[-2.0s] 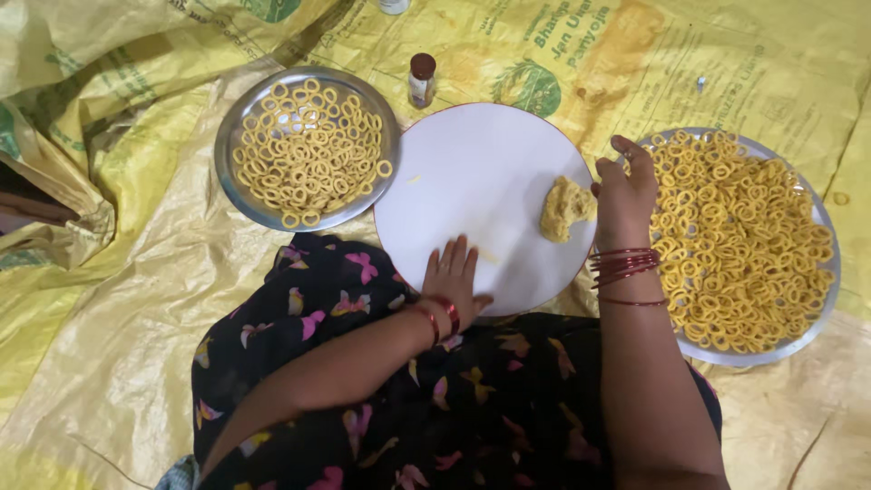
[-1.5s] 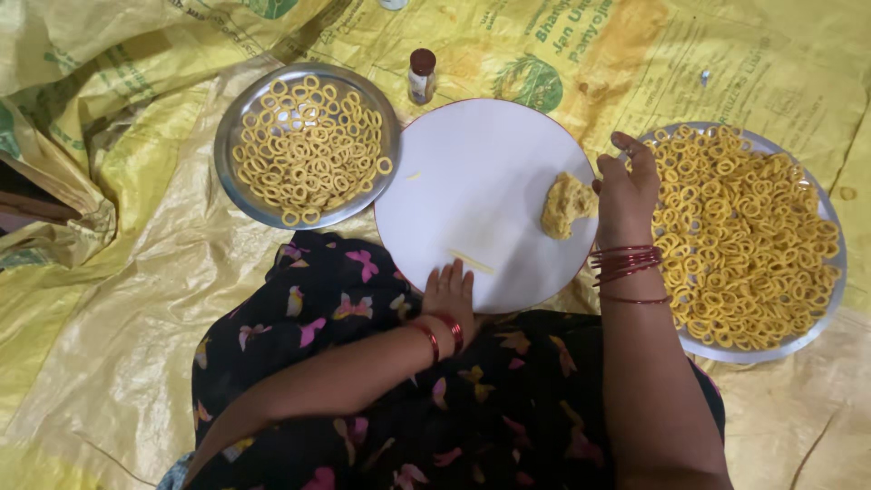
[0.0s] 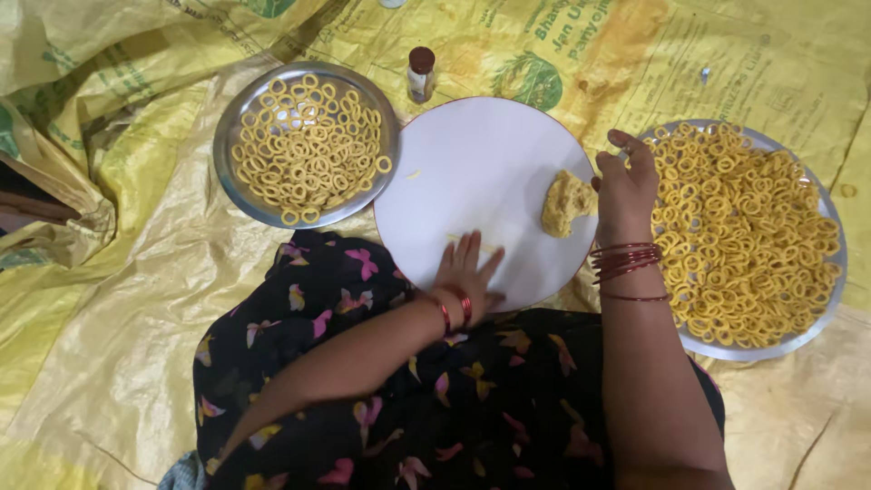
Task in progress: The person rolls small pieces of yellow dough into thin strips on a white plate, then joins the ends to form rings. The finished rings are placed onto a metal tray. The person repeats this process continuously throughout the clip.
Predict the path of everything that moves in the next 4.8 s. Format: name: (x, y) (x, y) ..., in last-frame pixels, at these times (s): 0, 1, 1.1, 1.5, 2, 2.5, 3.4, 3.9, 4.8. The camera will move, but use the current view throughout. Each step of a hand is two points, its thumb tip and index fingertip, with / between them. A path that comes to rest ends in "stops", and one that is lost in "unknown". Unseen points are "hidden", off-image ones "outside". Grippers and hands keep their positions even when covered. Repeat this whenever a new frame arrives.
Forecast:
thin yellow dough strip: (470, 240) (468, 262) (469, 261) (468, 262) (468, 262) (475, 234) (476, 242) (478, 236) (473, 247)
left hand: (498, 299)/(498, 248) (486, 321)/(496, 277) (489, 320)/(496, 274) (499, 270)/(497, 219) (484, 321)/(496, 276) (501, 281)/(497, 231) (492, 299)/(488, 250) (502, 280)/(498, 230) (501, 279)/(491, 231)

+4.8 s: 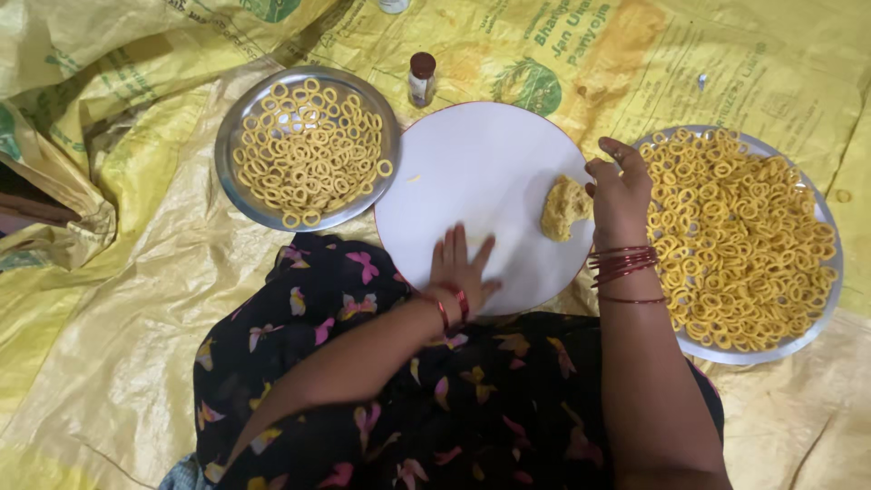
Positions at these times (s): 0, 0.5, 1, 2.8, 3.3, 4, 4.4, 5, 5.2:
thin yellow dough strip: (471, 251) (469, 257) (470, 242) (473, 243) (473, 241) (476, 240) stops
left hand: (499, 284)/(489, 236) (490, 322)/(490, 270) (496, 289)/(485, 239) (518, 307)/(528, 258) (526, 302)/(530, 252) (519, 302)/(536, 271) (510, 298)/(500, 247) (507, 310)/(504, 258) (515, 299)/(508, 249)

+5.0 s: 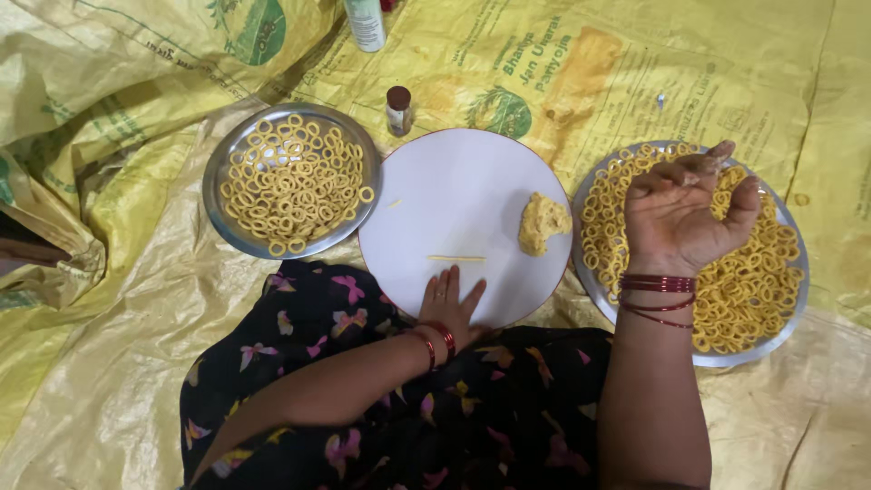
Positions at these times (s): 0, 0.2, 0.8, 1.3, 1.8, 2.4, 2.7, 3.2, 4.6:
thin yellow dough strip: (456, 257) (456, 255) (463, 259) (459, 260) (458, 246) (460, 271) (461, 275) (467, 253) (465, 255)
left hand: (487, 328)/(482, 277) (495, 317)/(486, 268) (491, 323)/(478, 272) (487, 315)/(476, 264) (478, 291)/(466, 242) (427, 262)/(425, 265) (429, 263)/(429, 264) (453, 269)/(449, 275) (460, 251)/(464, 256)
right hand: (756, 183)/(725, 163) (753, 183)/(723, 163) (743, 180)/(711, 160) (722, 180)/(693, 161) (715, 181)/(688, 156) (513, 232)/(511, 222) (490, 283)/(488, 274) (489, 248)/(491, 240) (466, 260)/(464, 250)

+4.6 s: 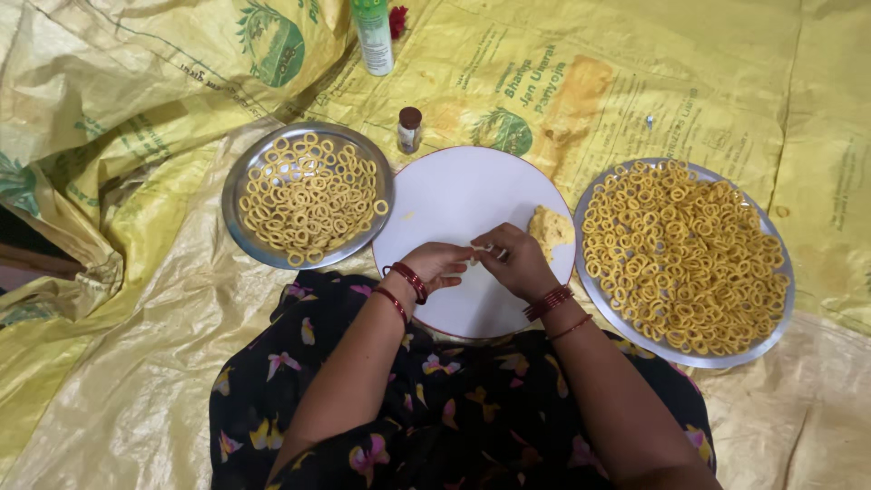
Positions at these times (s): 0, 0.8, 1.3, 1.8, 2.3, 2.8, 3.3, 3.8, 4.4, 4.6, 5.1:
large yellow dough lump: (550, 229) (550, 229) (550, 229) (550, 229) (550, 229) (550, 229) (553, 236) (537, 239) (539, 243) (543, 248) (526, 227)
left hand: (469, 251)/(473, 256) (464, 250)/(470, 254) (459, 236)/(467, 247) (340, 173)/(349, 179) (323, 185)/(329, 192) (451, 233)/(473, 246) (445, 228)/(460, 236) (489, 235)/(484, 234) (525, 261)/(513, 233) (529, 271)/(515, 235) (519, 250)/(499, 228)
right hand: (478, 255)/(476, 246) (507, 226)/(502, 231) (511, 227)/(505, 230) (513, 226)/(508, 229) (577, 205)/(568, 205) (488, 259)/(489, 253) (580, 226)/(589, 218) (550, 233)/(559, 233) (723, 202)/(717, 166) (681, 198)/(685, 169) (549, 218)/(549, 234)

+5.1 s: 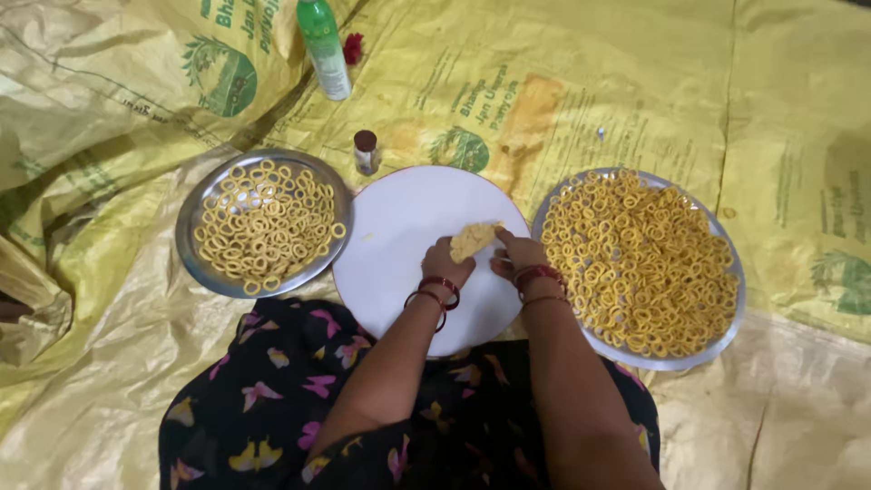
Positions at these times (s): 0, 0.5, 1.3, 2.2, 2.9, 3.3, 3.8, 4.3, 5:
large yellow dough lump: (474, 240) (476, 238) (486, 228) stops
small yellow dough piece: hidden hidden hidden hidden (436, 264) (419, 276) hidden hidden hidden
left hand: (472, 263)/(452, 243) (471, 254)/(455, 245) (480, 244)/(458, 224) (415, 204)/(433, 204) (318, 221)/(347, 222) (293, 215)/(324, 214) (302, 208)/(333, 210) (300, 210)/(328, 211) (288, 203)/(322, 206)
right hand: (499, 231)/(501, 246) (499, 228)/(497, 229) (856, 354)/(863, 317) (867, 343)/outside (437, 264)/(438, 261) (401, 314)/(413, 286) (396, 307)/(424, 270) (387, 302)/(416, 265) (365, 314)/(368, 276)

